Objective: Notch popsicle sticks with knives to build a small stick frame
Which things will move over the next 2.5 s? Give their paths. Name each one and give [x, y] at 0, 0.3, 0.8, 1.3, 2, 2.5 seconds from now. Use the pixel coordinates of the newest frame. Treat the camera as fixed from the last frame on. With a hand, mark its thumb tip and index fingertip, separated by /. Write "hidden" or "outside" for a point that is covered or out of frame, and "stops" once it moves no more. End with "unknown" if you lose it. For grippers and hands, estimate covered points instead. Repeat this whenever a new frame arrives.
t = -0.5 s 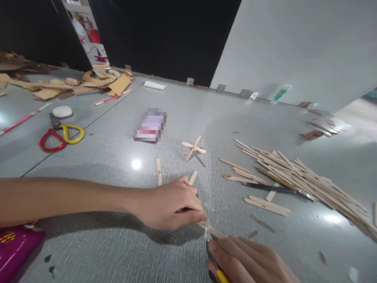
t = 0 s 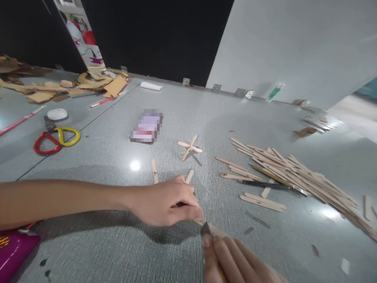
yellow and black utility knife: hidden hidden [231, 244] [209, 226] stops
wooden popsicle stick: [212, 229] [215, 224] [219, 204] [216, 207] [219, 214] [212, 212]
left hand: [218, 206]/[192, 205] [219, 200]/[195, 205] [218, 191]/[200, 204] [218, 195]/[198, 203] [218, 198]/[199, 208] [218, 195]/[197, 205]

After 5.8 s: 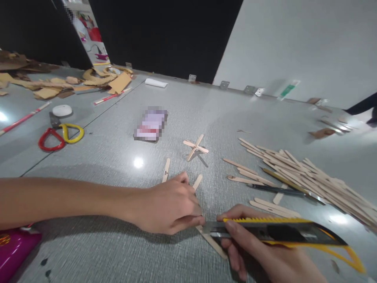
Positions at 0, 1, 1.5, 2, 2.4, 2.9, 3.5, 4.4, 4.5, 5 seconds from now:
yellow and black utility knife: [286, 234] [295, 247] [301, 255] [262, 252] [238, 250] [225, 249] stops
wooden popsicle stick: [210, 240] [210, 241] [210, 240] [211, 240] [211, 219] [207, 202] [207, 198] [208, 209] [210, 207] [213, 200]
left hand: [215, 213]/[196, 213] [216, 214]/[197, 213] [216, 213]/[197, 213] [218, 212]/[197, 213] [214, 194]/[192, 200] [215, 191]/[203, 206] [217, 214]/[201, 209] [221, 231]/[209, 224] [218, 225]/[206, 221] [214, 209]/[200, 212]

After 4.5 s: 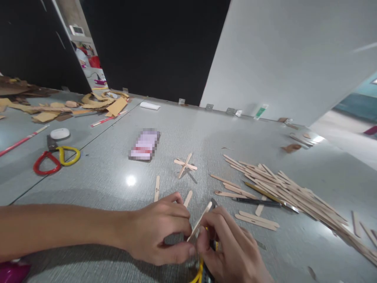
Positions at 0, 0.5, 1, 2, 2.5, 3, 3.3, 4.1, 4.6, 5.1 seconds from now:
wooden popsicle stick: [199, 222] [202, 214] [196, 216] [196, 218] [198, 214] [197, 212] [196, 206] [197, 206] [195, 206] [195, 209]
left hand: [207, 238]/[196, 236] [203, 223]/[190, 227] [204, 230]/[193, 235] [209, 241]/[199, 239] [202, 224]/[189, 231] [200, 216]/[185, 225] [200, 213]/[185, 223] [201, 212]/[187, 223] [200, 215]/[188, 226] [202, 217]/[190, 230]
right hand: [220, 213]/[214, 224] [222, 212]/[219, 211] [218, 214]/[218, 215] [215, 219]/[226, 246] [216, 213]/[221, 225] [213, 214]/[217, 221] [220, 204]/[221, 205] [219, 202]/[218, 209] [215, 204]/[213, 204] [216, 209]/[214, 212]

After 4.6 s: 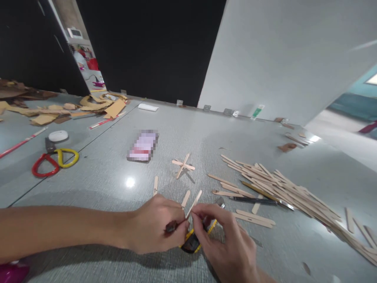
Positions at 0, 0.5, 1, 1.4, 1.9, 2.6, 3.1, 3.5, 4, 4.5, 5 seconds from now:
wooden popsicle stick: [193, 205] [193, 208] [195, 208] [195, 200] [197, 199] [190, 211] [192, 209] [190, 209] [190, 208] [192, 208] [191, 212]
left hand: [198, 214]/[186, 225] [200, 216]/[188, 229] [200, 214]/[187, 225] [199, 206]/[186, 216] [200, 202]/[191, 213] [204, 205]/[207, 203] [200, 200]/[206, 204] [196, 201]/[206, 204] [200, 201]/[204, 202] [201, 196]/[203, 199] [199, 200]/[203, 206]
right hand: [213, 203]/[211, 202] [213, 208]/[212, 211] [214, 210]/[211, 214] [219, 203]/[211, 205] [231, 195]/[228, 191] [214, 208]/[205, 209] [213, 208]/[206, 209] [213, 207]/[206, 208] [212, 208]/[206, 210] [215, 209]/[207, 207] [213, 210]/[206, 211]

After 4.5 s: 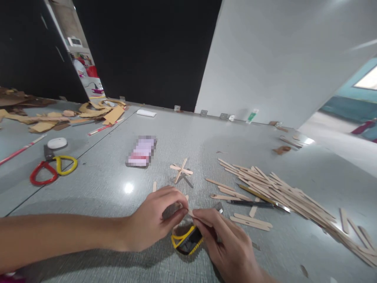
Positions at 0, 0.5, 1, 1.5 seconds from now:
wooden popsicle stick: [190, 212] [189, 217] [187, 220] [186, 217]
left hand: [199, 200]/[201, 203] [197, 204]/[201, 210] [196, 208]/[196, 216] [192, 196]/[190, 208]
right hand: [212, 213]/[205, 211] [210, 214]/[204, 216] [207, 219]/[200, 222] [208, 218]/[202, 220]

